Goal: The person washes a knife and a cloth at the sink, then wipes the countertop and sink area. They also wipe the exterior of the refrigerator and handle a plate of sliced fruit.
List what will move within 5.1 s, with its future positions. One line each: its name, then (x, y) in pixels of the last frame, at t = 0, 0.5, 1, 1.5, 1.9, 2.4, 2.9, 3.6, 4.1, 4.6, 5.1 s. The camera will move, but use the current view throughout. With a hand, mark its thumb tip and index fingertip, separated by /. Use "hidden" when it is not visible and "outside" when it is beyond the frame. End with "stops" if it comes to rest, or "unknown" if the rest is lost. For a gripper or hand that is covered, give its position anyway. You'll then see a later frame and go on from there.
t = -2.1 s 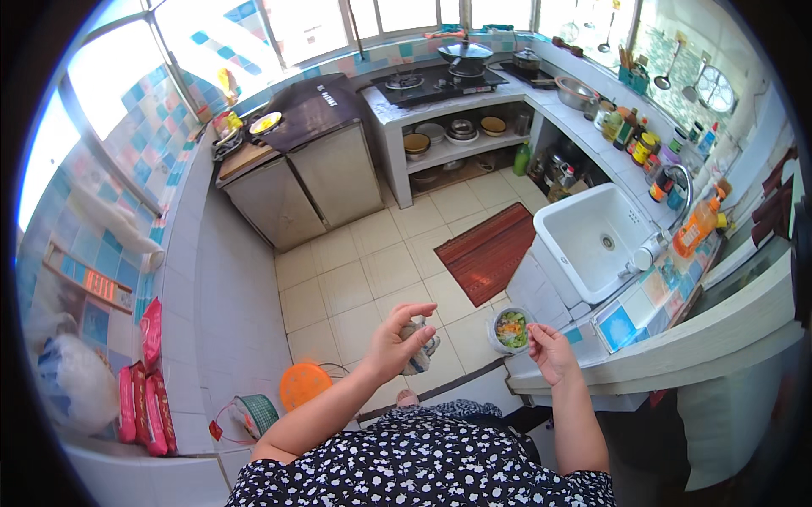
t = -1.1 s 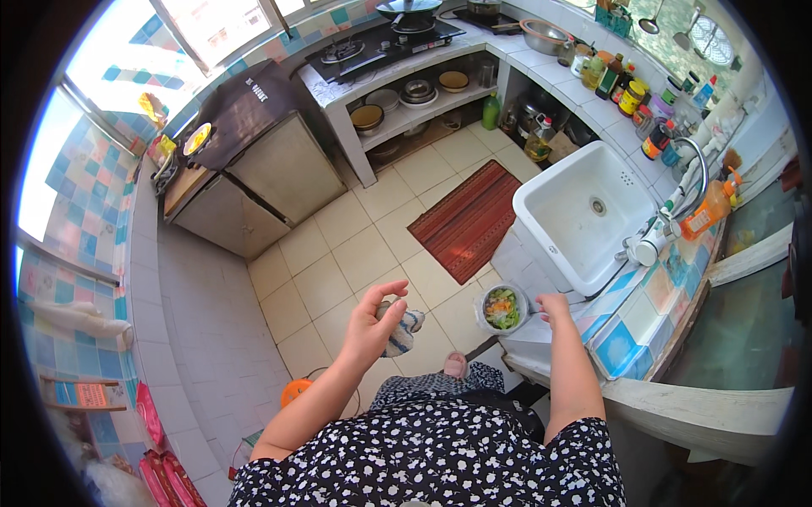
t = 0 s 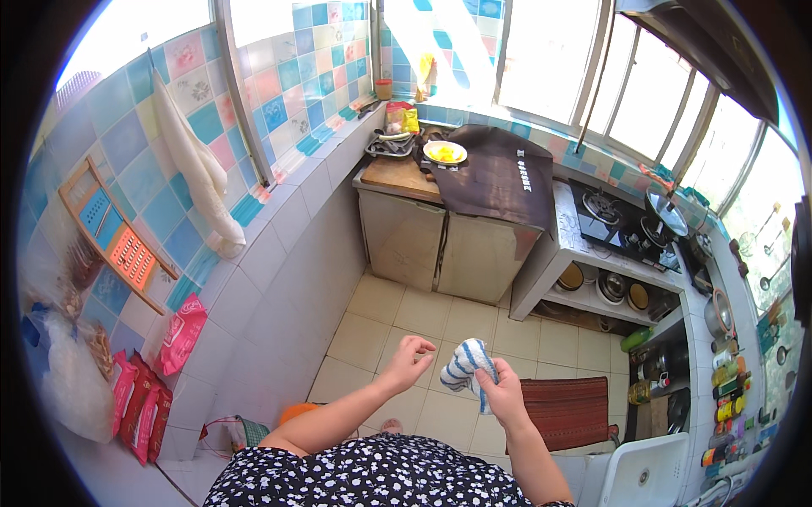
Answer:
blue-striped white cloth: (468, 368) (417, 273) (383, 179) (410, 197) (443, 177) (508, 220) (602, 326) (660, 338) (683, 356) (718, 384) (701, 417)
left hand: (433, 360)/(434, 350) (407, 270)/(421, 269) (394, 181)/(391, 181) (410, 204)/(413, 201) (438, 156)/(450, 167) (493, 209)/(501, 216) (592, 303)/(605, 310) (661, 322)/(661, 333) (686, 341)/(686, 346) (711, 388)/(713, 392) (692, 430)/(699, 425)
right hand: (478, 370)/(477, 369) (433, 299)/(426, 282) (477, 222)/(470, 220) (470, 203)/(465, 203) (465, 179)/(453, 185) (529, 225)/(530, 225) (601, 357)/(609, 354) (667, 360)/(671, 352) (690, 379)/(689, 380) (708, 416)/(708, 415) (682, 433)/(680, 434)

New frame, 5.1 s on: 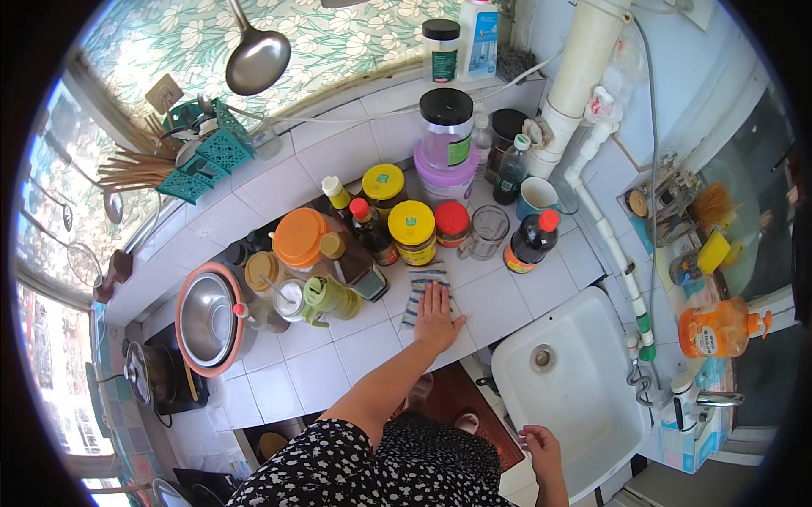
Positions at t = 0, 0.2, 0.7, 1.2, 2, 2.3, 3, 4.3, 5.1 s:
blue-striped white cloth: (426, 292) (479, 285) (487, 289) (484, 291) (476, 289) (545, 245) (512, 368) (601, 468) (622, 404)
dark sauce bottle with red cap and orange label: (530, 241) (530, 241) (530, 241) (533, 242) (505, 206) stops
left hand: (463, 317)/(442, 287) (505, 321)/(499, 288) (498, 327)/(509, 301) (500, 326)/(510, 304) (496, 324)/(506, 301) (550, 280)/(560, 260) (500, 383)/(511, 380) (516, 370)/(518, 359) (518, 376)/(521, 370)
right hand: (529, 434)/(525, 429) (502, 419)/(502, 411) (507, 357)/(528, 334) (516, 260)/(543, 249) (510, 249)/(529, 234) (523, 372)/(543, 356) (507, 399)/(531, 387) (587, 475)/(607, 472) (609, 423)/(626, 407)

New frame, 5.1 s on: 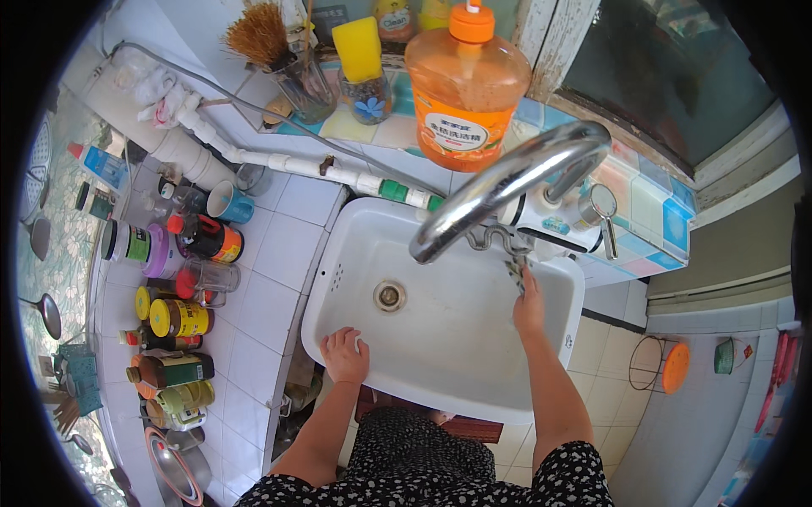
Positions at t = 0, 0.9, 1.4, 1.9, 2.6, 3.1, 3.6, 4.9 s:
blue-striped white cloth: (518, 267) (376, 206) (393, 327) (465, 362) (421, 259) (406, 261) (385, 268) (406, 297)
left hand: (358, 341)/(356, 333) (376, 350)/(375, 340) (376, 337)/(374, 328) (441, 337)/(470, 335) (384, 231)/(413, 224) (384, 240)/(409, 231) (381, 248)/(405, 251) (404, 319)/(397, 307)
right hand: (522, 297)/(526, 268) (363, 237)/(362, 204) (402, 321)/(395, 297) (477, 336)/(474, 320) (605, 242)/(611, 223) (507, 265)/(509, 249) (367, 307)/(377, 296) (415, 256)/(406, 254)

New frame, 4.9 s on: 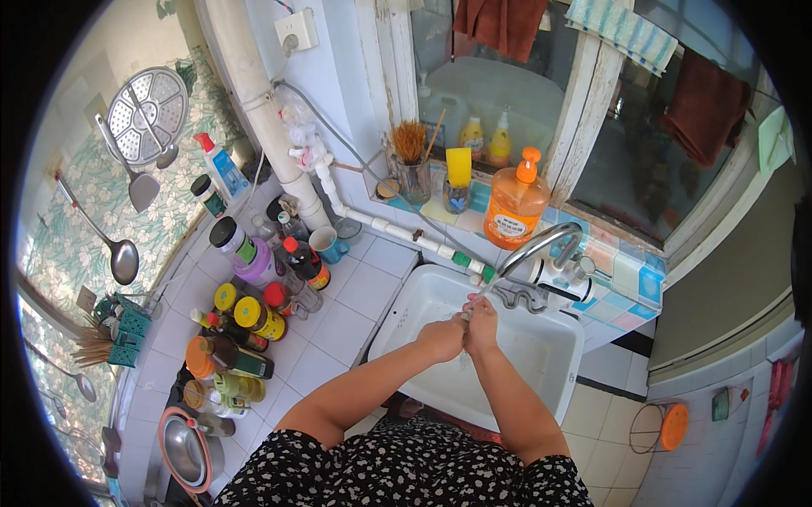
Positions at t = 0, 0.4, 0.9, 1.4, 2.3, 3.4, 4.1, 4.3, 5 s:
blue-striped white cloth: (464, 324) (456, 313) (453, 313) (454, 320) (465, 324) (494, 340) (504, 343) (523, 331) (553, 333)
left hand: (463, 337)/(456, 333) (463, 322)/(461, 324) (456, 328)/(456, 327) (457, 327)/(455, 332) (455, 332)/(451, 320) (490, 356)/(481, 341) (494, 349)/(498, 333) (512, 343)/(509, 319) (532, 296)/(545, 293)
right hand: (473, 299)/(467, 297) (513, 301)/(515, 294) (595, 286)/(597, 279) (563, 314)/(584, 295) (475, 330)/(472, 318) (498, 342)/(502, 335) (503, 351)/(510, 339) (532, 348)/(536, 329) (584, 384)/(580, 378)

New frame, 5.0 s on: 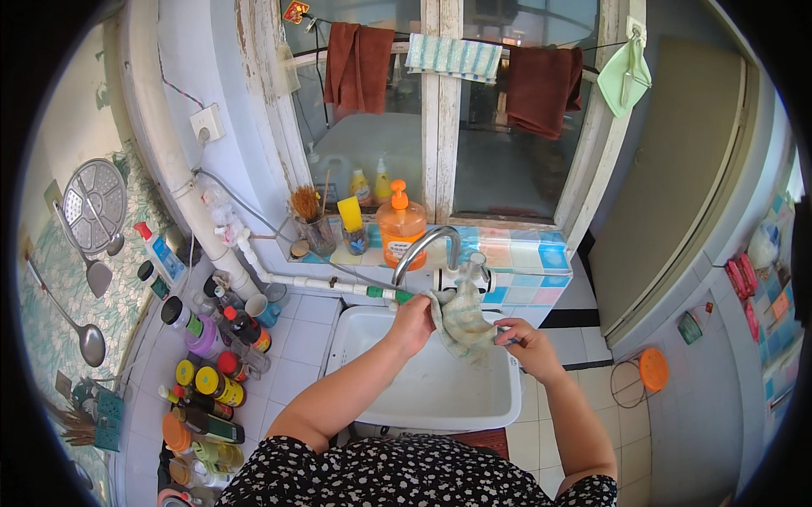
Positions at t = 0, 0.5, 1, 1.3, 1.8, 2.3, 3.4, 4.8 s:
blue-striped white cloth: (462, 319) (465, 331) (475, 319) (472, 331) (473, 346) (443, 231) (428, 245) hidden
left hand: (431, 295)/(443, 290) (447, 289)/(462, 288) (439, 301)/(442, 299) (441, 299)/(443, 301) (440, 329)/(441, 330) (400, 219)/(407, 223) (514, 435)/(530, 423) (690, 488)/(687, 492)
right hand: (506, 350)/(498, 344) (492, 313)/(487, 303) (518, 296)/(510, 297) (518, 304)/(512, 308) (514, 321)/(514, 326) (471, 192)/(472, 186) (575, 474)/(592, 466) unknown

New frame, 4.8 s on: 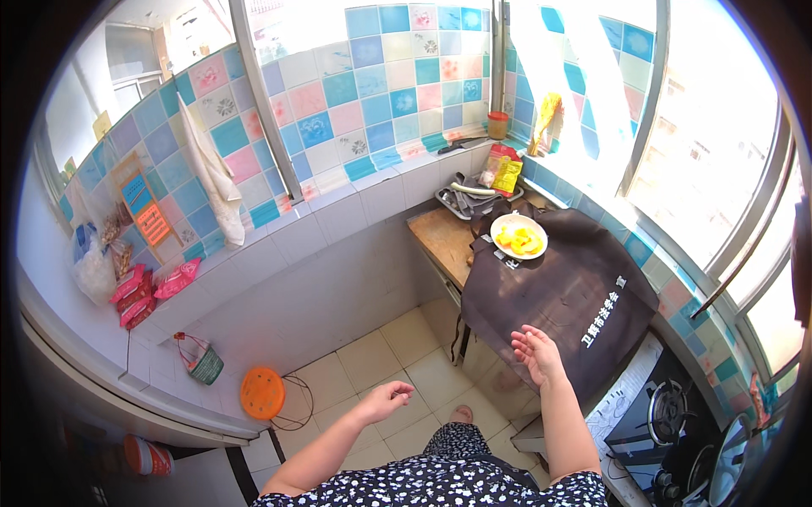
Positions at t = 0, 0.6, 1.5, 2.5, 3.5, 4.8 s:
white plate of sliced yellow fruit: (519, 237) (519, 241) (585, 177) (571, 171) (562, 175) (560, 175)
left hand: (405, 395)/(411, 388) (445, 308)/(449, 306) (523, 205)/(530, 207) (554, 175)/(560, 178) (544, 177)/(549, 180) (542, 183)/(545, 184)
right hand: (529, 331)/(524, 326) (529, 265)/(526, 264) (601, 204)/(597, 207) (599, 204)/(596, 204) (581, 207)/(581, 209) (573, 194)/(584, 200)

